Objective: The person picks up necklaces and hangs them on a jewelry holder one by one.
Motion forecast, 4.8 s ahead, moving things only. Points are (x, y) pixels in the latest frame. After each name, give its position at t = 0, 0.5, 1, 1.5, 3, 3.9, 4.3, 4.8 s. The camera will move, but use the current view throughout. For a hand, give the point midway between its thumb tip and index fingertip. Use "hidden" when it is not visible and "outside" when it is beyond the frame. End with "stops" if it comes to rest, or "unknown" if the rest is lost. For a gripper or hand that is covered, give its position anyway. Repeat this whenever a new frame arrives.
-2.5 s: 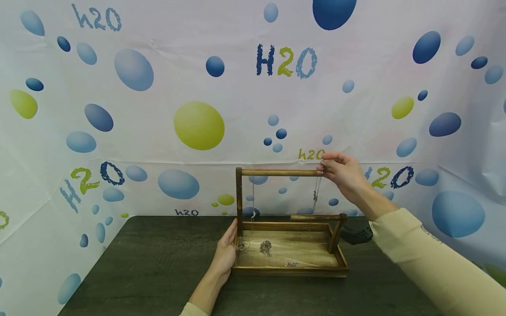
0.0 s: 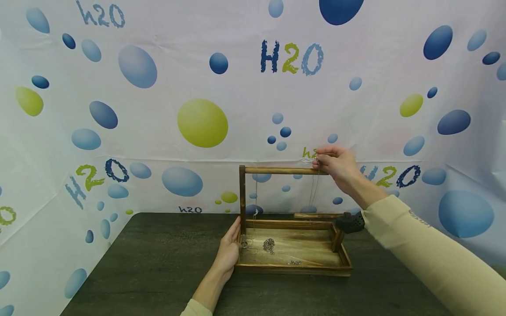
thin dark chain necklace: (314, 190) (299, 192) (288, 193) (288, 195) (264, 199) stops
right hand: (316, 155) (302, 157) (291, 158) (286, 158) (267, 168) (279, 182) (283, 205) (295, 247)

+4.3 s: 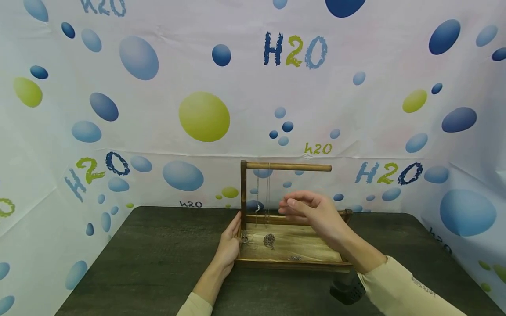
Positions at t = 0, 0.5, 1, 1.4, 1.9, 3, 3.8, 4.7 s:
chunky silver link necklace: (295, 257) (295, 257) (295, 257) (295, 257) (294, 256) (295, 256) (296, 249) (281, 239)
right hand: (285, 201) (296, 245) (302, 247) (297, 252) (296, 256) (299, 258) (297, 243) (287, 220)

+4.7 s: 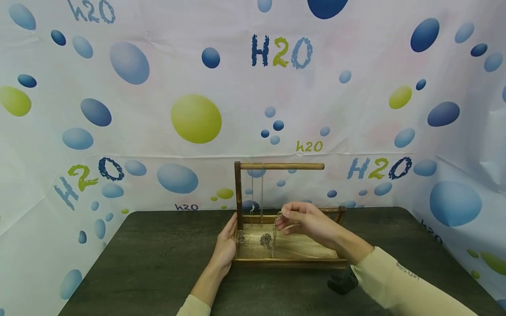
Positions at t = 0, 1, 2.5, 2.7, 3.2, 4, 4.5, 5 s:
chunky silver link necklace: (275, 235) (271, 224) (264, 199) (265, 197) (271, 192) (291, 188) (307, 185) (319, 183)
right hand: (281, 216) (265, 192) (261, 164) (263, 162) (270, 158) (293, 158) (309, 159) (323, 157)

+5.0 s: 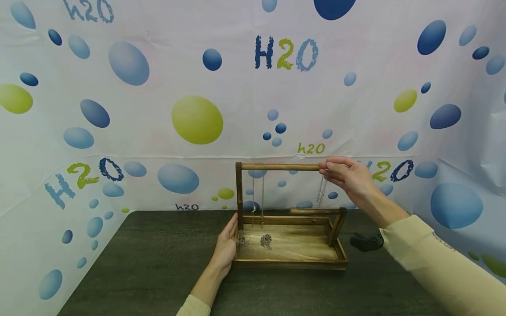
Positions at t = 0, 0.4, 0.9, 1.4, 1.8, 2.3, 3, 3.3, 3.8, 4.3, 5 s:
chunky silver link necklace: (322, 189) (329, 187) (316, 188) (305, 189) (294, 190) (287, 192) (280, 193) (276, 193) stops
right hand: (326, 162) (331, 159) (319, 155) (306, 157) (296, 157) (285, 159) (278, 160) (277, 165) (277, 169) (282, 172) (240, 232)

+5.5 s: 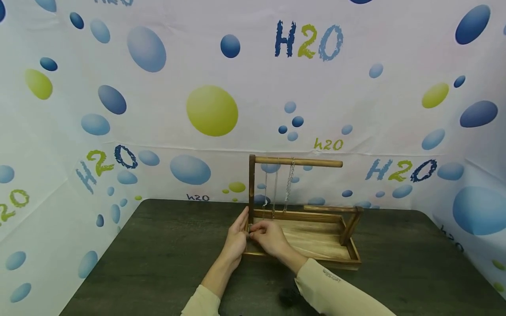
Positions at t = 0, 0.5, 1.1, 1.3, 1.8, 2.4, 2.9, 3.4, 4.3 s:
fine silver pendant necklace: (250, 232) (250, 231) (249, 232) (249, 232) (250, 233) (250, 226) (253, 216) (264, 193) (269, 172)
right hand: (250, 234) (248, 236) (249, 237) (250, 235) (251, 232) (249, 217) (255, 193) (261, 169) (268, 143)

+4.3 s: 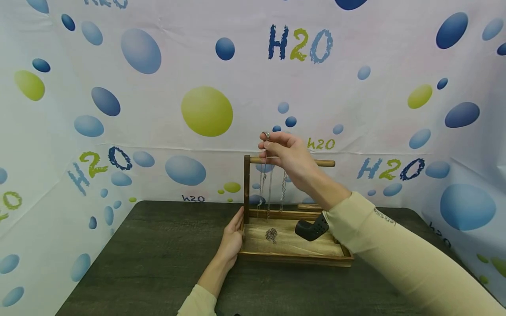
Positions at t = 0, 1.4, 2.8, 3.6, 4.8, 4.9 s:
fine silver pendant necklace: (263, 170) (290, 164) (328, 174) (342, 177) (325, 173) (323, 172)
right hand: (262, 142) (290, 133) (331, 145) (345, 148) (327, 143) (326, 143)

